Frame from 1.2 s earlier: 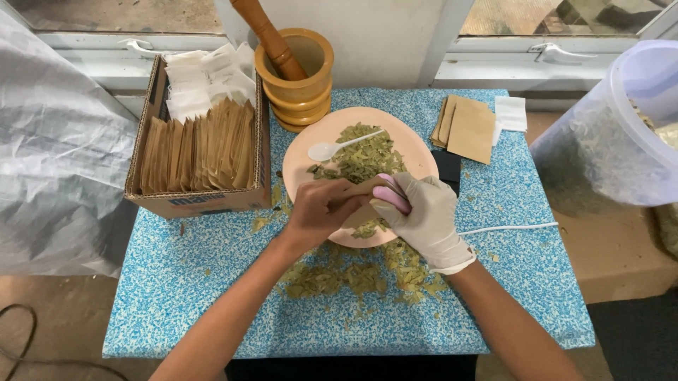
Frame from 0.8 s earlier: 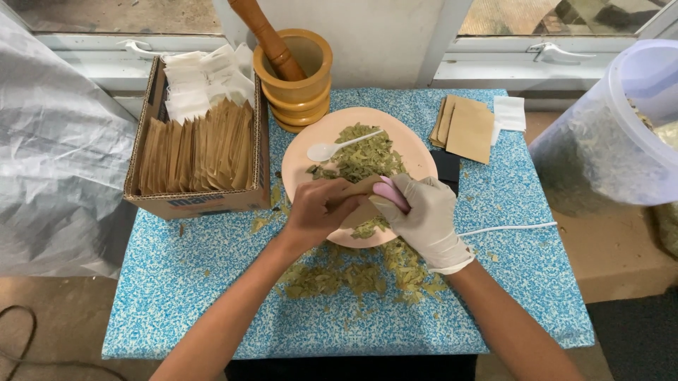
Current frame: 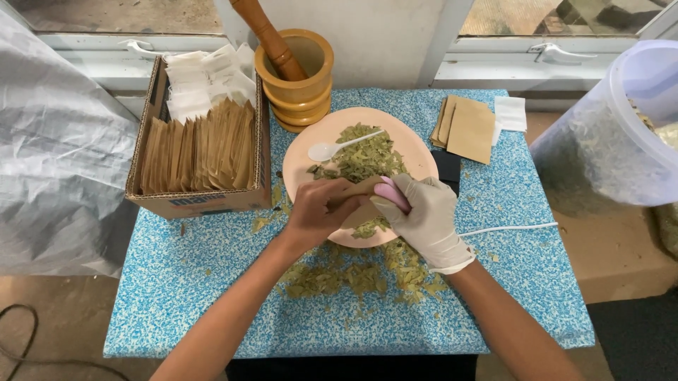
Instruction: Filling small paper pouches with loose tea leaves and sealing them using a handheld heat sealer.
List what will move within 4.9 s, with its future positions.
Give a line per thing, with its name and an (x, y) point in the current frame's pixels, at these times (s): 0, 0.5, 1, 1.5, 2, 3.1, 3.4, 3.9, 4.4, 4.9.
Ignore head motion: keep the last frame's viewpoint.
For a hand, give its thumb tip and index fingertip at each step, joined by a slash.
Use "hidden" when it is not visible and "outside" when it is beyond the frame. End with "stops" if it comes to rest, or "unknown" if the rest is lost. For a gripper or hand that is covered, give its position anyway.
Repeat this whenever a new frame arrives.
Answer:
left hand: (364, 191)/(355, 201) (363, 190)/(357, 201) (363, 191)/(356, 202) (364, 192)/(357, 201) (363, 192)/(359, 199) (364, 192)/(358, 198) (359, 190)/(355, 193) (355, 186)/(352, 193) (361, 188)/(341, 205) (362, 188)/(344, 201)

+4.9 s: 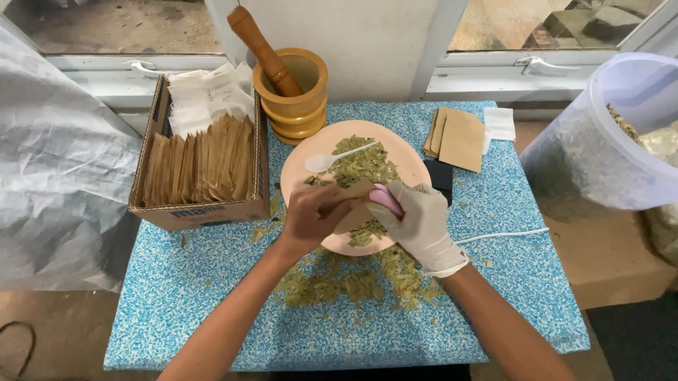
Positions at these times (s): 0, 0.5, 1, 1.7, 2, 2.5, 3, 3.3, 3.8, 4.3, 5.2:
brown paper pouch: (353, 204) (354, 203) (351, 203) (350, 198) (351, 196) (352, 193) (353, 190) (353, 193) (351, 198) (350, 198) (345, 190)
left hand: (356, 197)/(340, 210) (355, 197)/(337, 209) (353, 197)/(342, 206) (351, 198)/(348, 192) (351, 205)/(350, 195) (349, 212)/(351, 194) (349, 211)/(350, 192) (347, 194)/(337, 164) (356, 201)/(347, 194) (356, 200)/(351, 196) (348, 191)/(344, 189)
right hand: (372, 207)/(385, 199) (373, 210)/(385, 198) (370, 208)/(385, 203) (379, 207)/(388, 192) (379, 206)/(387, 191) (385, 198)/(393, 190) (386, 197)/(394, 190) (381, 199)/(392, 194) (378, 204)/(389, 195) stops

